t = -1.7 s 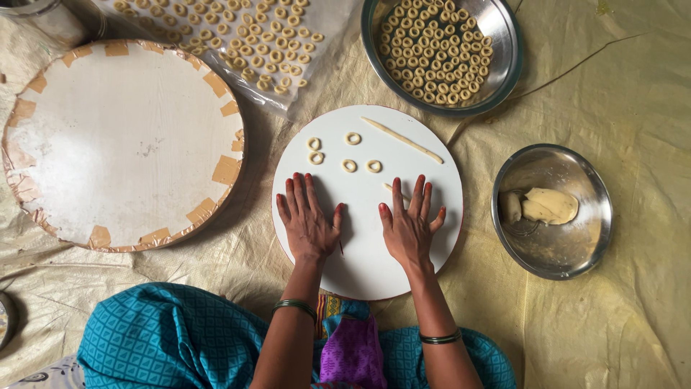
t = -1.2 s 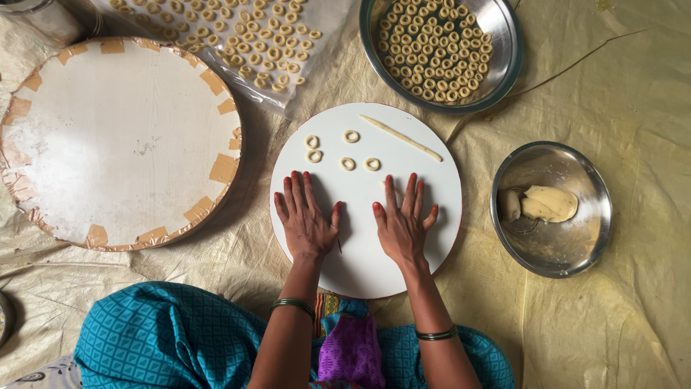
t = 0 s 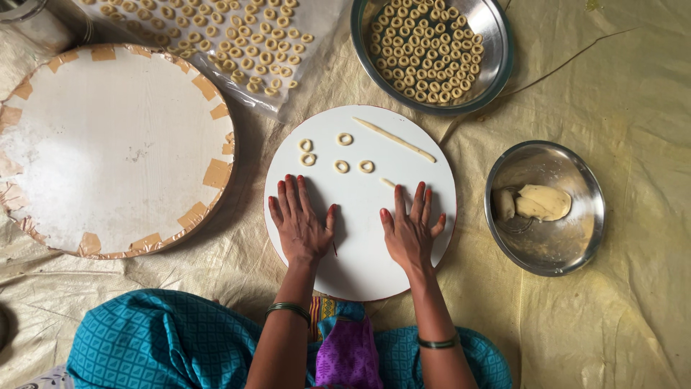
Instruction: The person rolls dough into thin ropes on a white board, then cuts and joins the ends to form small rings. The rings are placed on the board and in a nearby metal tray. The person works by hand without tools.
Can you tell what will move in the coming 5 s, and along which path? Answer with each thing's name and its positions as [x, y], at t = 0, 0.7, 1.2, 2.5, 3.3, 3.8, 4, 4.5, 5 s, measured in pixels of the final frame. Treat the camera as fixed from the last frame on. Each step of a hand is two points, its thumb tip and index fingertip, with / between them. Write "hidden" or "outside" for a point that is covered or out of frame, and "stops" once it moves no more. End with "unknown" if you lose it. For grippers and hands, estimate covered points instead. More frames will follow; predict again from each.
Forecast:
right hand: [383, 211]/[399, 186] [375, 213]/[387, 188] [373, 207]/[384, 182] [390, 211]/[407, 187] [382, 204]/[394, 181] [383, 201]/[395, 178] [377, 199]/[388, 173] [375, 206]/[386, 181] [397, 198]/[406, 182]

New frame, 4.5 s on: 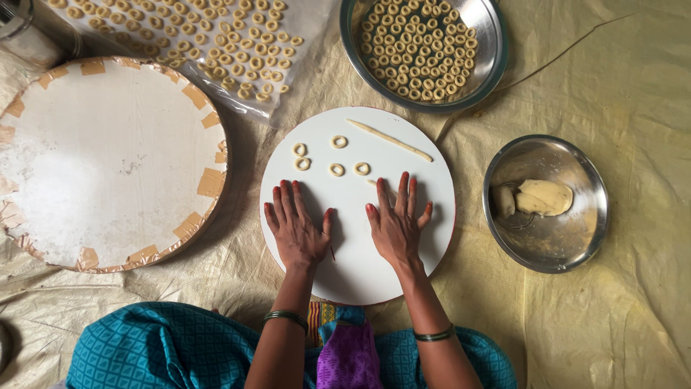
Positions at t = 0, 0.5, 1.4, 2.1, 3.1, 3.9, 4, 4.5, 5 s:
short thin dough rope: [374, 183] [392, 176] [383, 181] hidden [385, 175] [399, 174] [397, 177] [397, 172] [397, 167]
right hand: [369, 206]/[380, 181] [392, 197]/[400, 180] [379, 203]/[387, 184] [378, 195]/[386, 172] [383, 199]/[391, 178] [395, 201]/[409, 177] [394, 206]/[405, 184] [395, 195]/[407, 172] [392, 186]/[404, 163]

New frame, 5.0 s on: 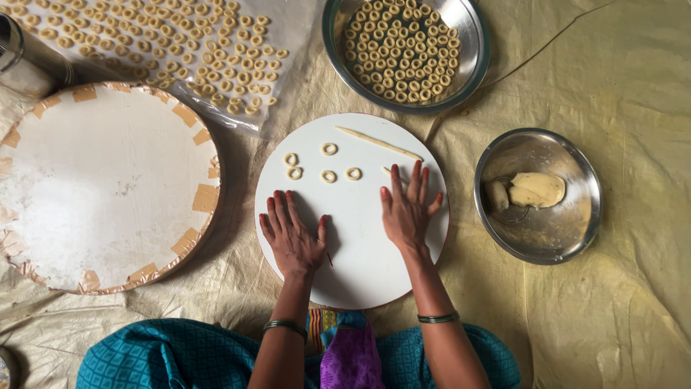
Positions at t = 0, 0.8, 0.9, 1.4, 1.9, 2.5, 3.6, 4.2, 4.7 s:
short thin dough rope: [388, 171] [383, 182] [384, 181] [388, 180] [392, 179] [384, 189] [396, 181] [403, 183] [395, 188]
right hand: [383, 189]/[394, 166] [380, 202]/[390, 178] [381, 196]/[391, 172] [381, 198]/[390, 173] [391, 200]/[399, 177] [390, 194]/[389, 188] [379, 215]/[388, 188] [390, 217]/[400, 191] [390, 208]/[398, 183]

